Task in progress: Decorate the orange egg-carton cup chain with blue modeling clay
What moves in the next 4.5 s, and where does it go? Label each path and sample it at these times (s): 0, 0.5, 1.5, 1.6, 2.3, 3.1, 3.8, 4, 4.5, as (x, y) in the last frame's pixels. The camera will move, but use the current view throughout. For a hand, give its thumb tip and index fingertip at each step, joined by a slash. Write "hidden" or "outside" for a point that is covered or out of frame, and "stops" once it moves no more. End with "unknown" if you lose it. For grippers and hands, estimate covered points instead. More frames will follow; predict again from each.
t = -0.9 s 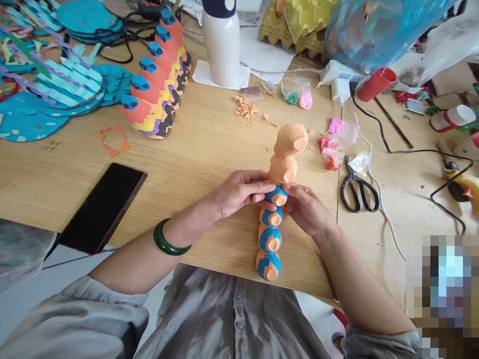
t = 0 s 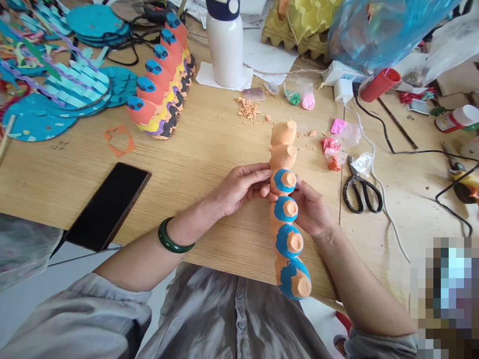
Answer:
lump of blue modeling clay: hidden (252, 177) (258, 182) (258, 182) (261, 185) (261, 190) (257, 193) hidden hidden
left hand: (279, 171)/(283, 173) (284, 179)/(283, 153) (283, 187)/(286, 167) (283, 187)/(286, 167) (286, 194)/(289, 171) (285, 206)/(291, 175) (284, 186)/(278, 186) (285, 191)/(276, 193) (284, 185)/(275, 191)
right hand: (292, 172)/(281, 184) (296, 173)/(283, 182) (292, 183)/(286, 190) (293, 182)/(286, 189) (296, 178)/(288, 189) (295, 178)/(289, 189) (290, 177)/(286, 186) (287, 178)/(281, 186) (289, 177)/(283, 190)

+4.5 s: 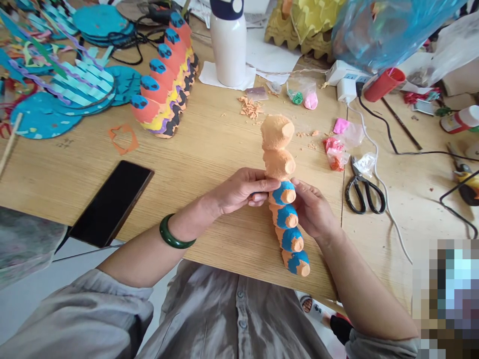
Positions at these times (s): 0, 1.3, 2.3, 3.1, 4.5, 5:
orange egg-carton cup chain: (283, 204) (284, 205) (288, 198) (283, 195) (278, 199) (276, 194)
left hand: (286, 184)/(277, 190) (282, 172)/(268, 191) (288, 191)/(283, 186) (286, 190)/(283, 161) (282, 197)/(281, 164) (282, 189)/(283, 177)
right hand: (291, 176)/(285, 189) (292, 178)/(287, 192) (289, 173)/(287, 188) (294, 173)/(288, 188) (293, 174)/(284, 193) (281, 186)/(282, 189)

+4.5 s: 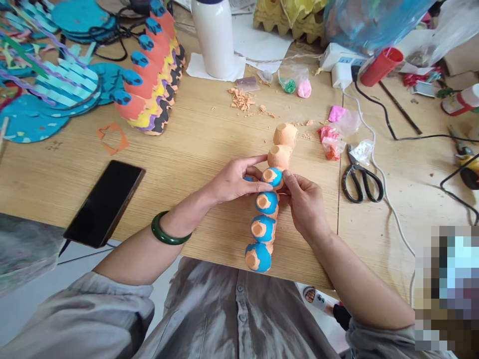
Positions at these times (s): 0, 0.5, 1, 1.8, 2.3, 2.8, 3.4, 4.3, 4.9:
orange egg-carton cup chain: (270, 190) (266, 185) (272, 180) (272, 181) (270, 182) (265, 174) (268, 170) stops
lump of blue modeling clay: (249, 179) hidden hidden hidden (248, 176) (243, 175) (237, 160) (274, 167) (280, 172)
left hand: (275, 189)/(275, 156) (274, 180)/(276, 169) (269, 171)/(276, 157) (270, 170)/(277, 156) (270, 160)/(279, 155) (265, 158)/(267, 152) (249, 141)/(255, 141) (289, 173)/(280, 167) (283, 167)/(279, 167)
right hand: (284, 164)/(277, 185) (271, 177)/(274, 180) (278, 173)/(277, 175) (284, 171)/(279, 176) (293, 162)/(278, 174) (280, 167)/(275, 165) (290, 169)/(280, 164) (277, 183)/(278, 161) (279, 181)/(279, 172)

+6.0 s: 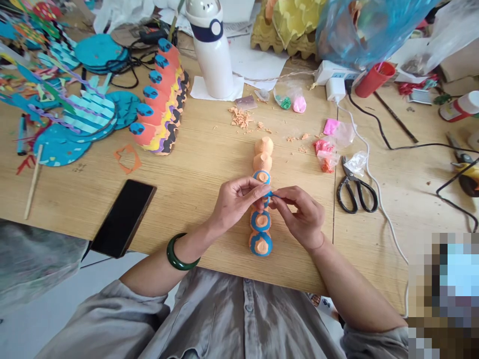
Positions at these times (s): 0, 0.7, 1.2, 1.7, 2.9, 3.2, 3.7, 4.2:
lump of blue modeling clay: (268, 195) (267, 195) (258, 176) hidden hidden (240, 177) hidden hidden
small pinch of blue clay: hidden (277, 197) (290, 184) (287, 177) (272, 163) (271, 168) (274, 174) (270, 175)
left hand: (276, 187)/(267, 194) (272, 184)/(263, 195) (264, 177)/(263, 184) (255, 169)/(254, 166) (248, 167)/(256, 160) (249, 166)/(251, 164) (261, 166)/(253, 176) (264, 175)/(261, 179)
right hand: (272, 200)/(271, 196) (268, 202)/(270, 193) (294, 181)/(290, 188) (289, 178)/(287, 177) (274, 165)/(277, 166) (275, 168)/(276, 170) (277, 173)/(277, 173) (273, 180)/(272, 180)

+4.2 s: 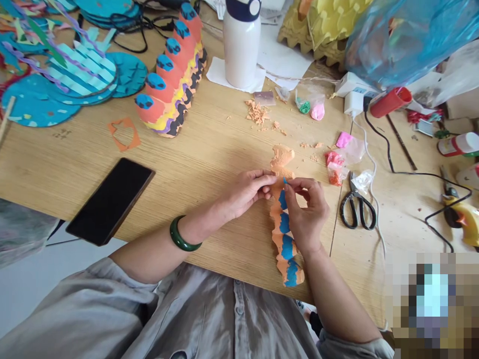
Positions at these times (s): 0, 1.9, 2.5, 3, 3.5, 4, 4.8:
orange egg-carton cup chain: (283, 210) (294, 219) (296, 218) (282, 217) (276, 217) (287, 220) (292, 217)
small pinch of blue clay: (285, 181) (285, 182) (286, 181) (278, 184) (275, 185) (285, 183) (287, 180)
left hand: (279, 179)/(275, 183) (293, 181)/(274, 191) (289, 184)/(283, 186) (289, 187)/(279, 187) (290, 188)/(273, 187) (291, 187)/(274, 187) (287, 169)/(272, 187)

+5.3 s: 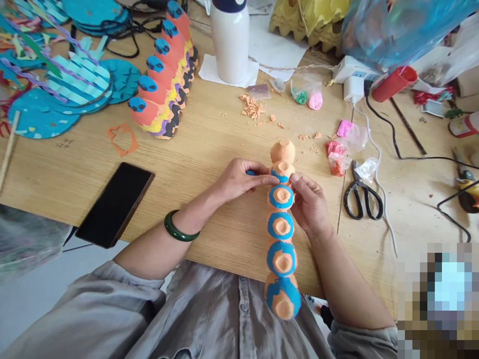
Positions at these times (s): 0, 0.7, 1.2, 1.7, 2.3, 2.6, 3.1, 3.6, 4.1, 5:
orange egg-carton cup chain: (281, 212) (264, 210) (288, 211) (281, 216) (288, 213) (273, 211) (270, 211) (260, 209) (272, 206) (267, 226)
lump of blue modeling clay: (251, 173) (253, 177) (253, 174) (254, 174) (251, 173) (249, 172) (253, 177) (252, 175) (250, 172) (262, 181)
small pinch of blue clay: (280, 177) (283, 176) (285, 175) (285, 180) (284, 176) (278, 176) (276, 181) (271, 181) (278, 177) hidden
left hand: (282, 182)/(272, 182) (286, 181)/(268, 191) (286, 181)/(272, 183) (287, 169)/(266, 183) (284, 176)/(270, 182) (282, 182)/(271, 181) (284, 183)/(272, 189) (282, 168)/(264, 189) (281, 178)/(275, 178) (272, 170)/(285, 145)
right hand: (291, 173)/(289, 186) (285, 177)/(278, 190) (294, 168)/(288, 181) (295, 174)/(287, 183) (291, 171)/(285, 183) (292, 172)/(288, 187) (286, 176)/(282, 192) (285, 176)/(277, 188) (288, 172)/(282, 178) (270, 191)/(270, 179)

